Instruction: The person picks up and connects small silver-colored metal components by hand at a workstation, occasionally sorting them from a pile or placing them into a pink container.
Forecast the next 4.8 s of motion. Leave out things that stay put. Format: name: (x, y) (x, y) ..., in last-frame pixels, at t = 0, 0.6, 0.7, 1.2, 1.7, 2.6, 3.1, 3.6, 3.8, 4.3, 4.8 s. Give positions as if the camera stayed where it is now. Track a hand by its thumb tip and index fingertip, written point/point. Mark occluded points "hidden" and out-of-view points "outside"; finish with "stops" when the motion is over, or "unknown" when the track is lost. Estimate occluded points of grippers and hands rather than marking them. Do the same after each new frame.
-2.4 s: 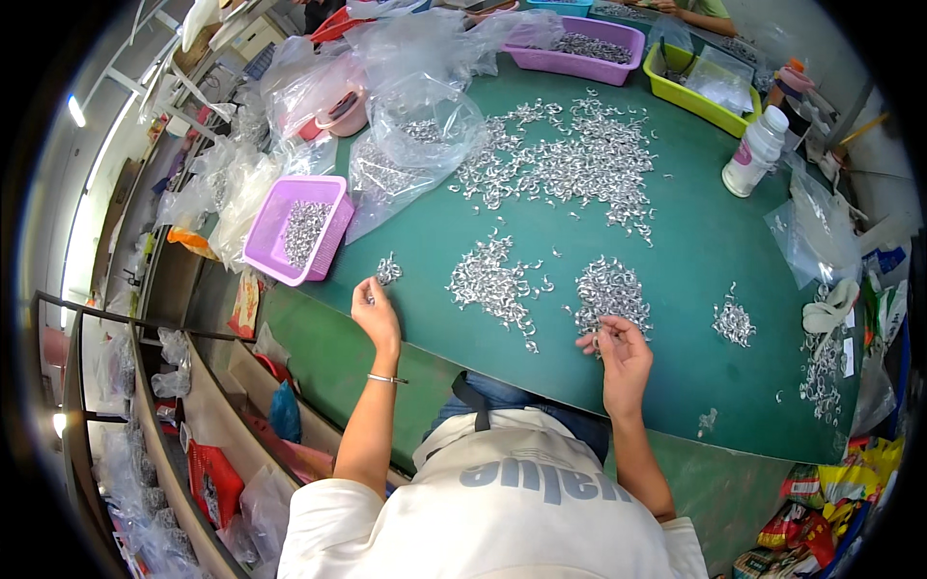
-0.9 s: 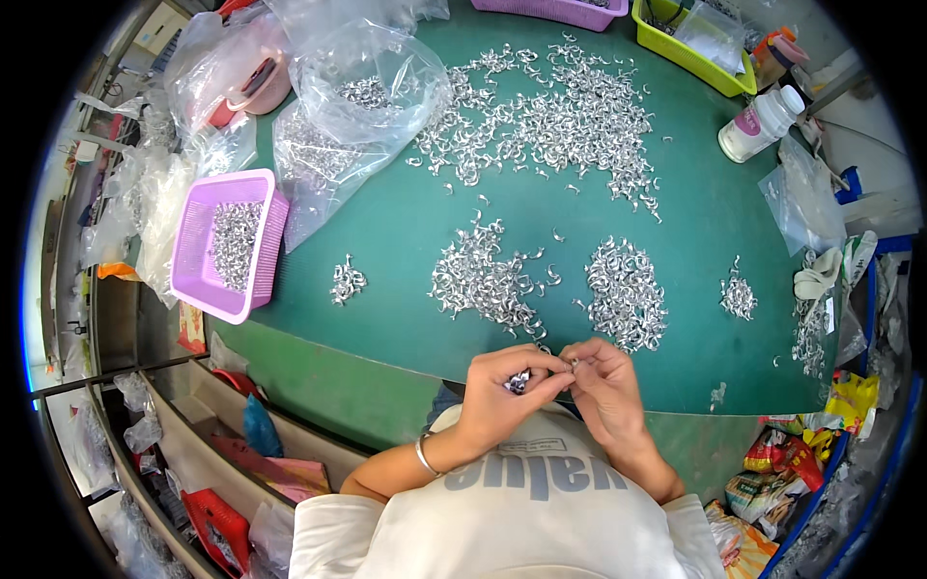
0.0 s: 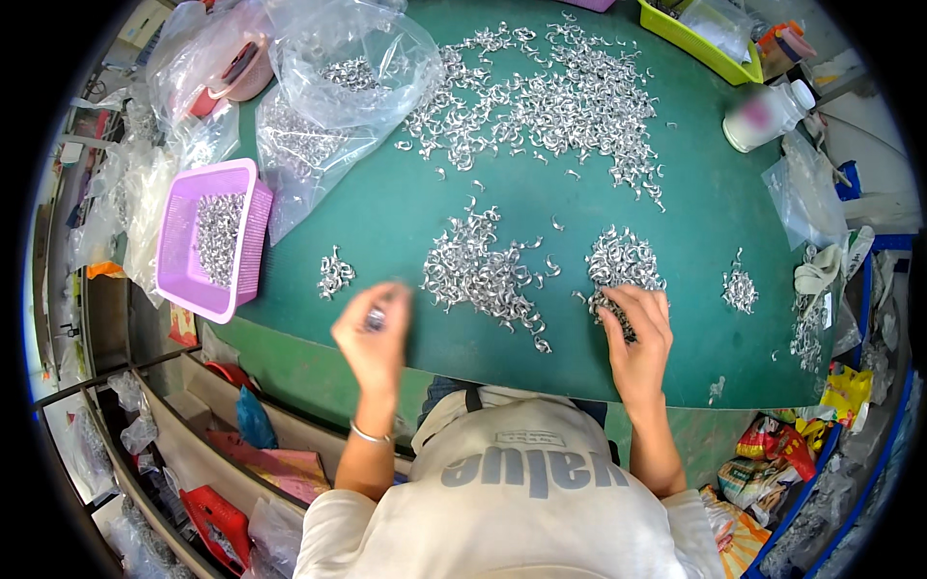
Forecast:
handful of silver metal parts: (375, 317) (424, 343) (434, 348) (486, 374) (488, 388) (498, 425) (540, 520) outside outside hidden hidden
left hand: (405, 296)/(402, 291) (515, 344)/(522, 342) (523, 348)/(536, 355) (536, 373)/(536, 359) (542, 392)/(546, 374) (563, 432)/(564, 416) (623, 505)/(624, 501) (691, 555)/(700, 563) (693, 552)/(700, 558) (531, 410)/(542, 405) (446, 361)/(467, 350)
right hand: (601, 316)/(605, 293) (544, 345)/(542, 332) (543, 355)/(539, 342) (544, 374)/(545, 359) (554, 384)/(551, 371) (571, 422)/(567, 408) (652, 500)/(643, 493) (737, 559)/(729, 562) (734, 560)/(732, 556) (618, 302)/(628, 280) (546, 267)/(548, 257)

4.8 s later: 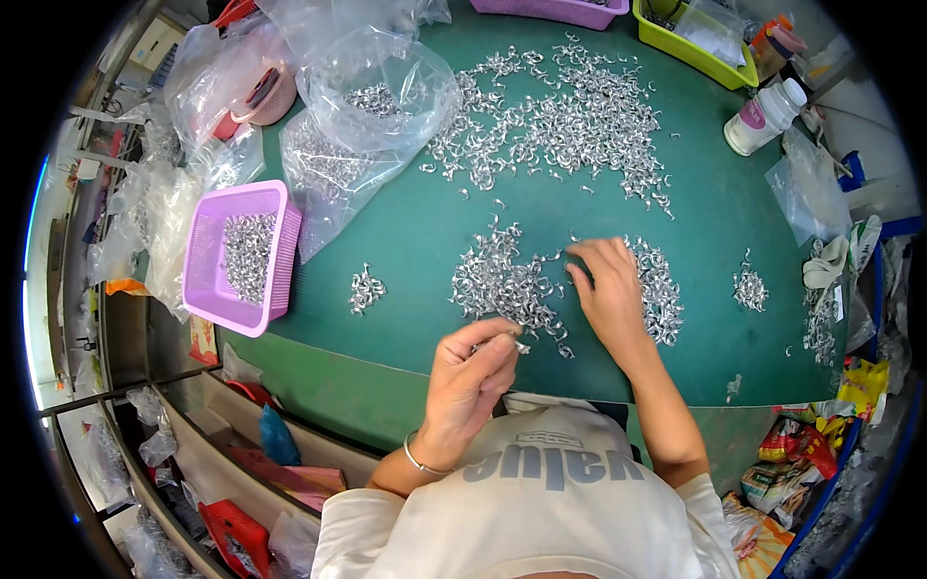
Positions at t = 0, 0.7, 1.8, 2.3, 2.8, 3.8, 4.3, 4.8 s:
handful of silver metal parts: hidden (448, 364) (430, 420) (417, 430) (411, 437) (390, 388) (461, 376) (459, 339)
left hand: (504, 338)/(519, 331) (482, 355)/(493, 341) (468, 437)/(475, 420) (452, 446)/(459, 432) (446, 456)/(453, 439) (425, 388)/(423, 360) (468, 336)/(472, 357) (492, 334)/(495, 321)
right hand: (572, 271)/(574, 262) (544, 308)/(545, 293) (489, 429)/(496, 423) (475, 435)/(478, 432) (472, 441)/(475, 436) (473, 387)/(469, 373) (535, 264)/(539, 253) (513, 334)/(509, 322)

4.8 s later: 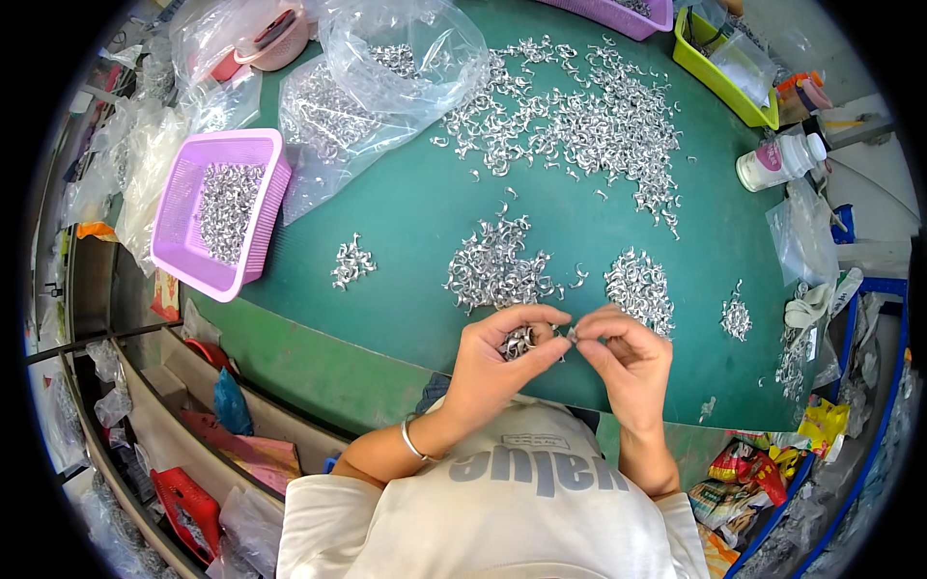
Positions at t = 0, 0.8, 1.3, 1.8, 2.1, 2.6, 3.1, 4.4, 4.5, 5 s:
handful of silver metal parts: (516, 343) (417, 322) (469, 345) (529, 370) (528, 385) (540, 401) (543, 421) (531, 344) (536, 349) (539, 386)
left hand: (560, 342)/(563, 327) (454, 301)/(453, 296) (432, 290)/(441, 286) (575, 374)/(580, 359) (580, 388)/(586, 371) (595, 402)/(602, 383) (597, 426)/(604, 410) (563, 334)/(575, 337) (577, 344)/(583, 333) (590, 388)/(595, 371)
right hand: (580, 343)/(582, 330) (621, 301)/(625, 289) (596, 305)/(595, 297) (592, 374)/(600, 351) (595, 385)/(600, 364) (606, 394)/(613, 377) (612, 414)/(620, 398) (605, 323)/(604, 311) (612, 344)/(603, 331) (611, 383)/(603, 371)

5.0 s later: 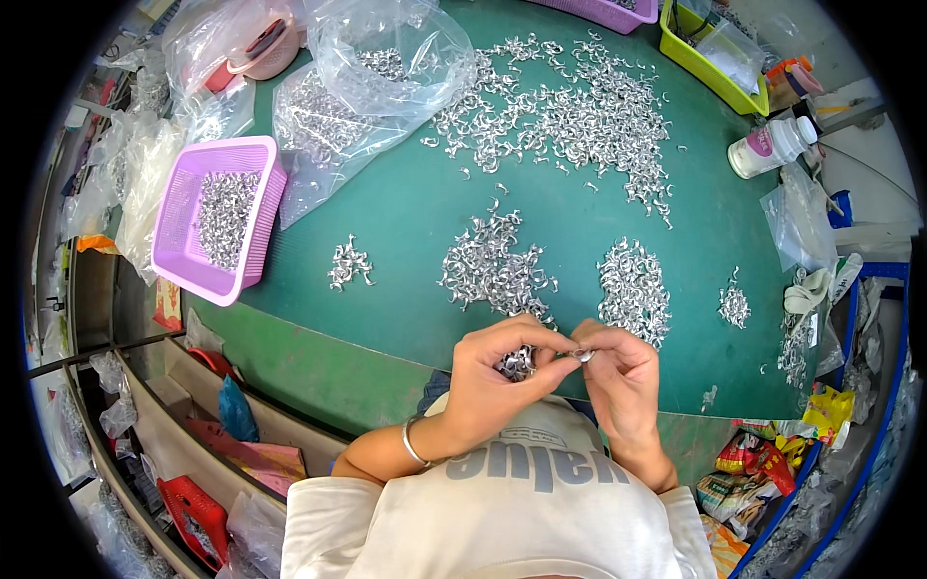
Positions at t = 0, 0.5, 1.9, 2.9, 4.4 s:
handful of silver metal parts: (516, 363) (538, 356) (531, 353) (373, 305) (288, 326)
left hand: (567, 365)/(570, 346) (569, 366)/(580, 363) (570, 356)/(574, 345) (394, 281)/(391, 273) (305, 299)/(306, 295)
right hand: (588, 360)/(579, 347) (586, 358)/(588, 347) (585, 359)/(597, 339) (539, 291)/(547, 279) (475, 358)/(475, 331)

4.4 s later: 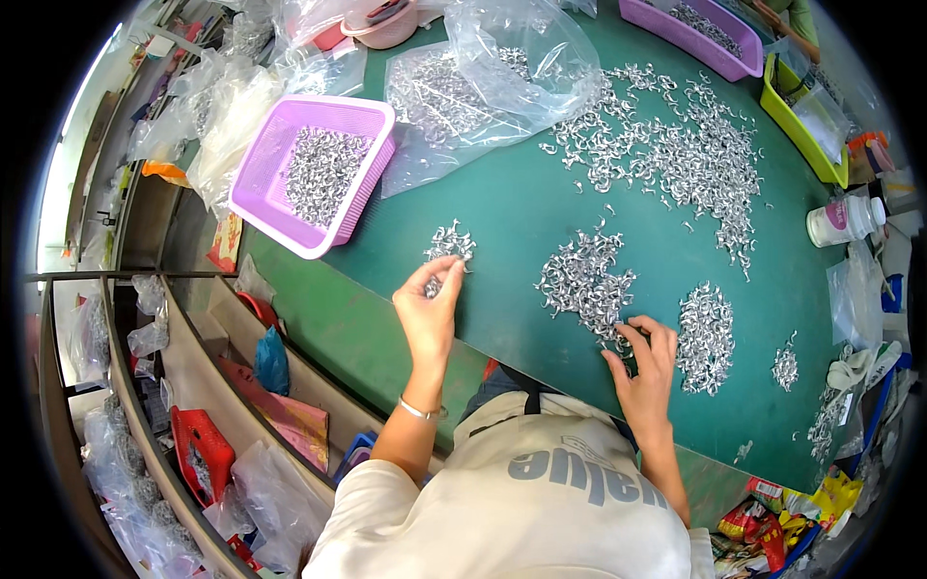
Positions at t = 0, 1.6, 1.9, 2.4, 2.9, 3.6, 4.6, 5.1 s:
small pile of silver metal parts: (450, 243) (450, 243) (450, 243) (450, 243) (450, 243) (450, 243) (450, 243) (485, 239)
pile of silver metal parts: (587, 281) (587, 281) (587, 281) (619, 275) (650, 272) (649, 291) (627, 299) (627, 299)
pile of silver metal parts: (705, 339) (705, 339) (711, 321) (701, 308) (696, 300) (689, 302) stops
left hand: (460, 264)/(458, 260) outside (797, 243)/(788, 169) (753, 353)/(774, 288) (793, 269)/(800, 233) (787, 282)/(801, 254) (620, 242)/(619, 232) (555, 232)/(541, 191)
right hand: (612, 354)/(623, 329) (779, 373)/(792, 360) (788, 383)/(831, 350) (779, 365)/(816, 328) (825, 300)/(834, 285) (822, 265)/(822, 259) (756, 331)/(768, 310) (720, 350)/(734, 329)

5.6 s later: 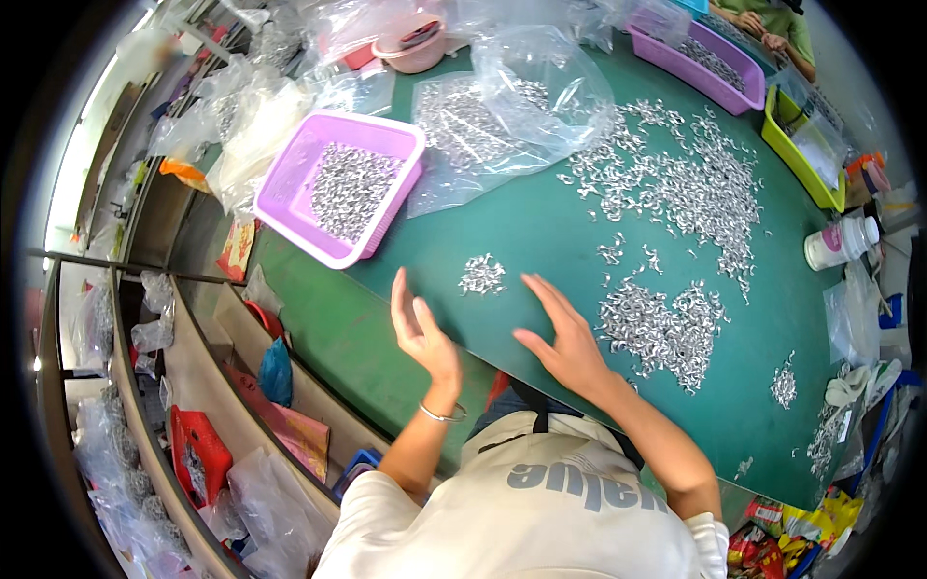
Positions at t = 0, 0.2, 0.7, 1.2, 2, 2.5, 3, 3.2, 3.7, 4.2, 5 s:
small pile of silver metal parts: (482, 275) (437, 291) (318, 359) (302, 401) hidden hidden hidden hidden hidden hidden hidden
pile of silver metal parts: (634, 318) (634, 318) (634, 318) (634, 318) (634, 318) (646, 307) (660, 264) (676, 269) (726, 287) (737, 288) (732, 308)
pile of silver metal parts: (691, 333) (691, 333) (691, 333) (691, 333) (691, 333) (691, 333) (691, 333) (691, 333) (710, 311) (718, 302) (758, 323)
left hand: (425, 297)/(410, 273) (374, 341)/(358, 321) (317, 361)/(311, 337) (322, 362)/(333, 344) (268, 176)/(271, 169) (711, 375)/(740, 353) (709, 300)/(722, 291) (707, 299)/(722, 287) (751, 359)/(768, 347) (725, 323)/(740, 317) (737, 382)/(749, 368)
right hand: (521, 332)/(529, 284) (426, 304)/(431, 260) (327, 362)/(326, 351) (267, 425)/(267, 377) (684, 434)/(709, 403) (737, 361)/(751, 340) (765, 343)/(770, 333) (764, 346)/(766, 338) (756, 367)/(768, 352) (766, 367)/(772, 363) (766, 380)/(769, 373)

